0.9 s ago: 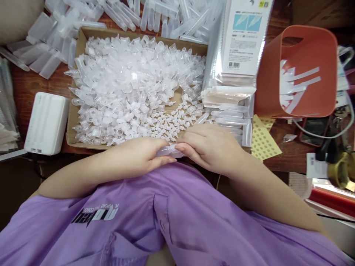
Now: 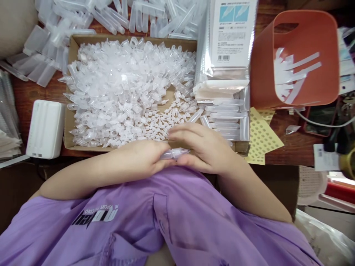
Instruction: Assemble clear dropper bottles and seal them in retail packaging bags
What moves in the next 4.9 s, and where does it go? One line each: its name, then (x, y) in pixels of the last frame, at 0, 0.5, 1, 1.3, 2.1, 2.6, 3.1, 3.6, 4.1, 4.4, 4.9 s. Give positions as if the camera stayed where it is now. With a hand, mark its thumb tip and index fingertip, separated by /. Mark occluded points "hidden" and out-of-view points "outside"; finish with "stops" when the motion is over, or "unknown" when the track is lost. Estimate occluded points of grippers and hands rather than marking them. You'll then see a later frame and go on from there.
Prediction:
pair of clear dropper bottles: (172, 154) (173, 151) (173, 151) (172, 146) (248, 107) (282, 123) (265, 132) (263, 135) (193, 144) (189, 147) (180, 146)
clear retail bag with printed card: (231, 31) (231, 31) (231, 31) (231, 31) (231, 31) (231, 31) (234, 20) outside (203, 25) (170, 44) (161, 57)
left hand: (176, 160)/(163, 162) (181, 157)/(168, 158) (183, 156)/(166, 157) (176, 150)/(164, 151) (289, 119)/(258, 113) (339, 86)/(277, 68) (227, 21)/(199, 15) outside (187, 84)/(197, 40) (163, 82)/(173, 65) (141, 71)/(165, 70)
right hand: (173, 162)/(171, 146) (176, 155)/(178, 146) (178, 155)/(175, 146) (178, 150)/(173, 142) (226, 148)/(259, 100) (256, 129)/(236, 122) (247, 141)/(222, 134) (243, 145)/(220, 139) (190, 167)/(175, 162) (183, 171)/(170, 165) (178, 169)/(166, 167)

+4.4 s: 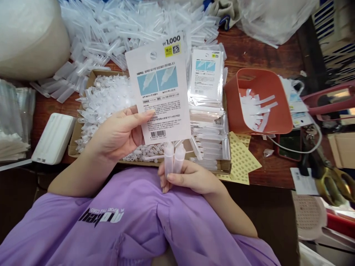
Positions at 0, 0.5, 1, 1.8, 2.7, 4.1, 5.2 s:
pair of clear dropper bottles: (174, 160) (167, 159) (164, 161) (162, 158) (164, 157) hidden hidden
clear retail bag with printed card: (159, 92) (154, 96) (161, 110) (159, 122) (162, 124) (165, 128) (166, 127)
left hand: (155, 112)/(162, 102) (141, 103)/(158, 103) (151, 116)/(167, 117) (158, 131)/(165, 127) (163, 137)/(170, 130) (167, 133)/(169, 124) (168, 135)/(169, 125)
right hand: (168, 178)/(159, 175) (163, 176)/(155, 176) (161, 165)/(157, 175) (168, 177)/(183, 124) (162, 164)/(173, 127) (177, 154)/(186, 134) (172, 152)/(185, 133)

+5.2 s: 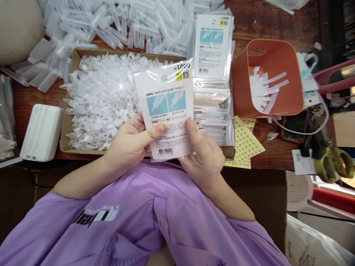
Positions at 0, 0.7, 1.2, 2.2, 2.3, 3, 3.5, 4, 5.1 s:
clear retail bag with printed card: (167, 112) (177, 133) (198, 163) (194, 157) (194, 151) (193, 149) (195, 150) (204, 145) (196, 152)
white adhesive liner strip: hidden hidden hidden (186, 193) (186, 190) (185, 187) (182, 188) hidden (236, 199)
left hand: (170, 122)/(172, 109) (181, 142)/(185, 132) (195, 173)/(202, 164) (192, 183)/(198, 174) (190, 181)/(196, 172) (187, 174)/(191, 170) (187, 173)/(191, 174) (192, 175)/(199, 174) (187, 170)/(192, 169)
right hand: (174, 141)/(191, 118) (183, 153)/(196, 137) (198, 176)/(222, 175) (199, 183)/(207, 162) (199, 180)/(207, 163) (188, 173)/(183, 162) (189, 176)/(185, 169) (182, 184)/(178, 181) (248, 199)/(250, 202)

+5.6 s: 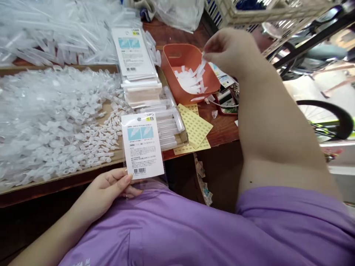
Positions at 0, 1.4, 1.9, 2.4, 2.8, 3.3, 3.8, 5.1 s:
clear retail bag with printed card: (143, 146) (140, 148) (139, 149) (140, 147) (142, 146) (146, 144) (148, 143) (151, 144)
left hand: (138, 175)/(141, 173) (140, 176)/(142, 171) (137, 181)/(143, 177) (139, 180)/(144, 177) (138, 182)/(143, 178) (141, 182)/(140, 186) (136, 174)/(138, 187) (143, 180)/(147, 172)
right hand: (209, 45)/(205, 55) (143, 198)/(141, 203) (136, 177)/(139, 178) (137, 174)/(140, 175) (137, 172)/(141, 174) (138, 173)/(142, 175) (139, 173)/(142, 173) (166, 185)/(170, 170)

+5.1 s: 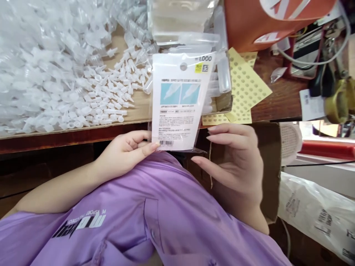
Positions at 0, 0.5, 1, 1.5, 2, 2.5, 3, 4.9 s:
clear retail bag with printed card: (180, 102) (173, 102) (169, 105) (167, 107) (164, 110) (164, 118) (171, 117) hidden
left hand: (163, 146)/(168, 138) (174, 159)/(173, 145) (172, 153)/(175, 149) (163, 142)/(156, 160) (156, 144)/(165, 144) (147, 146)/(163, 132) (145, 159)/(164, 142) unknown
right hand: (189, 157)/(205, 139) (193, 149)/(193, 149) (194, 145)/(197, 147) (195, 139)/(194, 148) (189, 142)/(190, 144) (183, 143)/(185, 150) (172, 148)/(179, 142) (157, 81)/(152, 87)

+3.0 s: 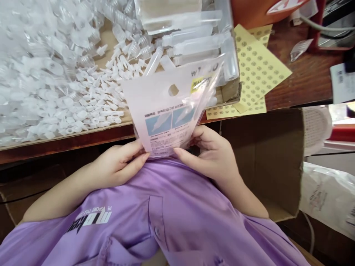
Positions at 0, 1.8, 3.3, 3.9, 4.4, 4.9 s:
pair of clear dropper bottles: hidden hidden (74, 128) (100, 172) (87, 162) (117, 152)
small white nozzle tip: hidden hidden hidden (121, 100) (115, 87) (127, 135)
right hand: (172, 148)/(179, 141) (151, 77)/(146, 84) (105, 145)/(88, 139) (123, 102)/(126, 100) (114, 90)/(111, 86) (132, 128)/(125, 138)

